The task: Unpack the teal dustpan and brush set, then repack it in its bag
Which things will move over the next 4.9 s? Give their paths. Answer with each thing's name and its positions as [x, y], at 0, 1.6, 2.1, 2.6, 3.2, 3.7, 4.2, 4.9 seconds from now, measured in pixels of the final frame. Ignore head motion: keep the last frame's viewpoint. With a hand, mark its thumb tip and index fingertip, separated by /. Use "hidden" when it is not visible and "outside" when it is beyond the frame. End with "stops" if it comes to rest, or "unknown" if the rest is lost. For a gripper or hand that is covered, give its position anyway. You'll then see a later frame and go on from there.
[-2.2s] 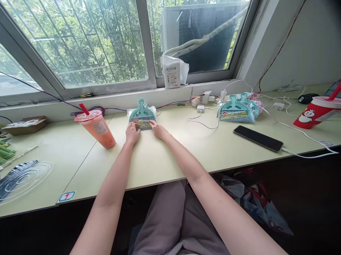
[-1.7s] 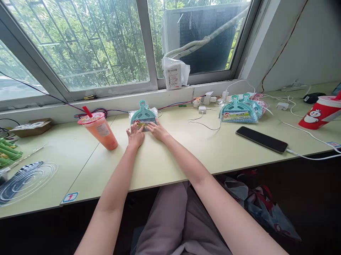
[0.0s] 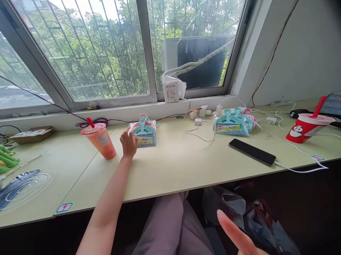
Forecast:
teal dustpan: [230, 123] [233, 120] [220, 99] [147, 129] [149, 129] [148, 128] [153, 131] [154, 133]
small teal brush: [230, 120] [232, 118] [219, 96] [145, 127] [147, 127] [145, 126] [151, 130] [152, 132]
clear plastic bag: [230, 123] [233, 120] [220, 99] [146, 130] [148, 131] [147, 129] [151, 133] [149, 134]
colorful label card: [229, 128] [231, 128] [220, 108] [149, 136] [152, 136] [152, 134] [159, 136] [162, 138]
left hand: [136, 136]/[136, 129] [144, 141]/[143, 143] [152, 135]/[152, 135] [140, 133]/[139, 134] [144, 134]/[140, 131] [145, 136]/[143, 132] [140, 132]/[145, 133] [139, 132]/[142, 134]

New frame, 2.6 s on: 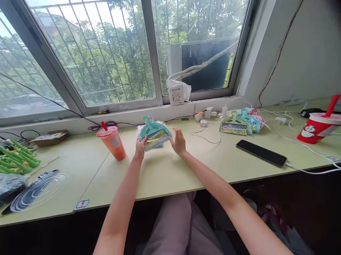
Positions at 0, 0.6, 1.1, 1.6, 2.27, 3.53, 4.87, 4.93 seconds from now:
teal dustpan: [154, 132] [156, 132] [155, 130] [160, 133] [161, 135] [173, 131] [158, 133] [159, 133]
small teal brush: [152, 130] [154, 129] [153, 129] [158, 132] [159, 134] [171, 129] [157, 132] [159, 133]
clear plastic bag: [154, 132] [156, 133] [156, 132] [160, 135] [158, 137] hidden [146, 158] [146, 158]
colorful label card: [156, 138] [159, 138] [159, 136] [166, 138] [169, 140] [180, 135] hidden hidden
right hand: [169, 136]/[169, 131] [163, 144]/[164, 146] [167, 136]/[167, 137] [171, 136]/[175, 133] [171, 136]/[174, 133] [182, 131]/[186, 128] [175, 136]/[172, 128] [171, 137]/[168, 129]

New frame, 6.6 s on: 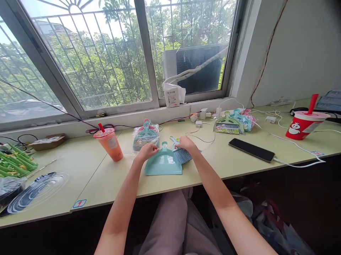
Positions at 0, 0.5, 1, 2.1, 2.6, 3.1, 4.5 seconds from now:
teal dustpan: [163, 162] [163, 162] [162, 163] [161, 151] [163, 150] [163, 150] [156, 138]
small teal brush: [180, 152] [180, 150] [180, 151] [161, 147] [163, 147] [162, 148] [155, 136]
left hand: [159, 149]/[155, 154] [157, 144]/[154, 150] [162, 151]/[158, 152] [159, 139]/[159, 139] [161, 139]/[161, 138] [161, 140]/[161, 140] [150, 136]/[149, 135]
right hand: [176, 148]/[179, 147] [181, 139]/[178, 139] [180, 144]/[178, 143] [164, 138]/[161, 137] [162, 140]/[161, 135] [160, 140]/[162, 138] [175, 146]/[175, 146]

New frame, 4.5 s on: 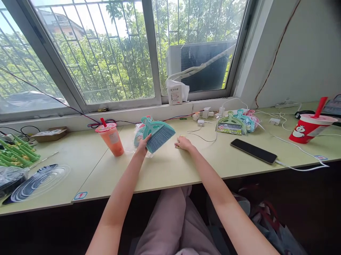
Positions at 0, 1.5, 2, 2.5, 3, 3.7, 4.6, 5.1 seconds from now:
teal dustpan: [157, 135] [158, 131] [158, 131] [159, 131] [160, 131] [164, 129] [167, 128] [171, 127]
small teal brush: [156, 133] [156, 130] [155, 129] [157, 129] [157, 129] [162, 127] [165, 126] [169, 124]
clear plastic bag: [137, 147] [137, 147] [137, 147] [137, 147] [137, 147] [142, 145] [135, 146] [142, 130]
colorful label card: hidden [165, 137] [164, 136] [165, 136] [165, 136] [169, 132] [171, 132] [174, 131]
left hand: [152, 133]/[151, 132] [161, 139]/[157, 134] [159, 140]/[155, 134] [160, 139]/[155, 133] [160, 139]/[156, 133] [149, 132]/[148, 130] [151, 140]/[156, 136] [151, 139]/[159, 138]
right hand: [176, 144]/[176, 143] [160, 137]/[162, 130] [166, 136]/[172, 130] [166, 137]/[167, 134] [166, 138]/[167, 135] [170, 135]/[172, 132] [172, 135]/[174, 131] [175, 134]/[177, 131]

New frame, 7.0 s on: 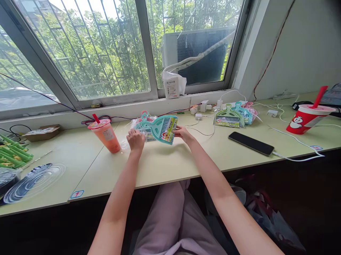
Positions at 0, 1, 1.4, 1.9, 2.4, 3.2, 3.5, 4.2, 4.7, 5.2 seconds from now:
clear plastic bag: [133, 135] [136, 131] [138, 127] [146, 125] [150, 123] [155, 123] [158, 123] [159, 123] stops
left hand: [142, 134]/[139, 133] [139, 136]/[138, 126] [140, 135]/[141, 123] [149, 133]/[152, 123] [137, 123]/[137, 122] [159, 135]/[156, 129] [162, 137]/[158, 130] [163, 138]/[157, 131] [164, 139]/[160, 130] [165, 138]/[160, 130]
right hand: [172, 132]/[171, 128] [170, 131]/[169, 126] [170, 132]/[168, 127] [168, 131]/[166, 127] [166, 130]/[166, 126] [166, 130]/[168, 127] [169, 126]/[170, 127] [170, 126]/[170, 128] [172, 125]/[171, 128] [170, 127]/[170, 129]

